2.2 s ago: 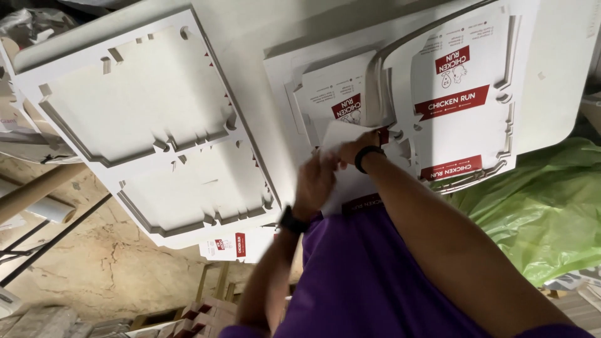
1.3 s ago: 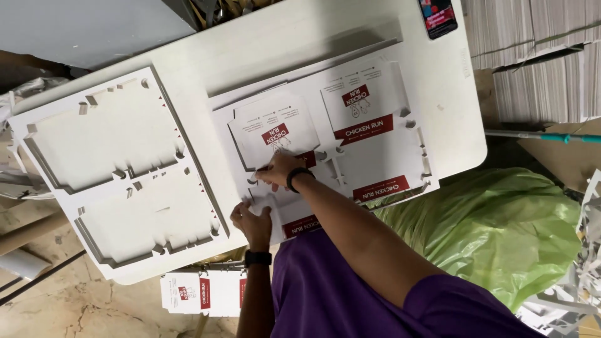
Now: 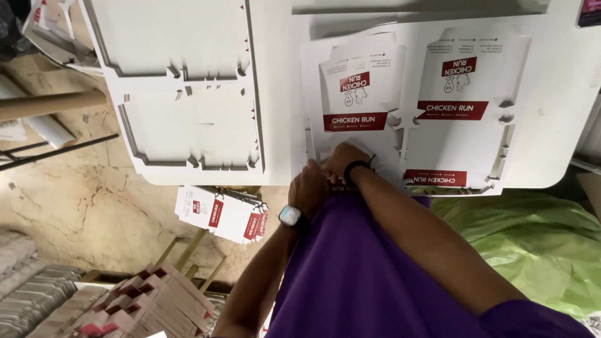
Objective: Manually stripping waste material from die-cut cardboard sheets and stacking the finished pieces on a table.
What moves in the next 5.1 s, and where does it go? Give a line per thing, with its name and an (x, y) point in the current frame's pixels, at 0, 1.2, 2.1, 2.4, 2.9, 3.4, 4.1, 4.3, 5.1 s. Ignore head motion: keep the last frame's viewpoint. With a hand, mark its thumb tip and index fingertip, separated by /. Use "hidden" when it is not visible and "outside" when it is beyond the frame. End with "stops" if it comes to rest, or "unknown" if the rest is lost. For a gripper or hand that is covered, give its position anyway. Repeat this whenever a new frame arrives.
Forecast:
left hand: (324, 177)/(316, 172) (399, 173)/(392, 113) (383, 160)/(380, 128) (333, 195)/(328, 195) (345, 184)/(346, 190) (355, 200)/(352, 202) (331, 191)/(334, 198) (332, 189)/(328, 197) (317, 180)/(315, 198)
right hand: (323, 169)/(328, 179) (399, 101)/(423, 88) (415, 116)/(441, 98) (413, 100)/(431, 76) (357, 186)/(332, 144) (358, 167)/(331, 141) (322, 188)/(320, 142) (324, 184)/(319, 142) (314, 174)/(328, 186)

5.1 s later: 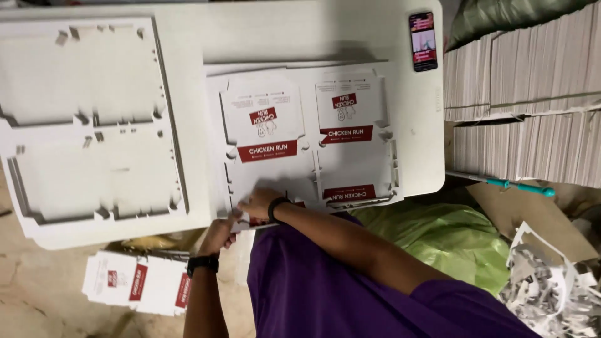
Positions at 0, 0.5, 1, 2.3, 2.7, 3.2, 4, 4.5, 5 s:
left hand: (239, 211)/(241, 231) (242, 217)/(239, 232) (248, 213)/(237, 228) (246, 215)/(233, 236) (258, 198)/(248, 185) (297, 210)/(306, 160) (297, 208)/(304, 162) (296, 209)/(306, 160) (297, 214)/(303, 162)
right hand: (235, 204)/(252, 216) (234, 210)/(250, 213) (248, 209)/(259, 214) (252, 214)/(256, 213) (329, 207)/(320, 218) (328, 202)/(314, 208) (322, 208)/(308, 218) (324, 207)/(304, 225) (290, 205)/(289, 224)

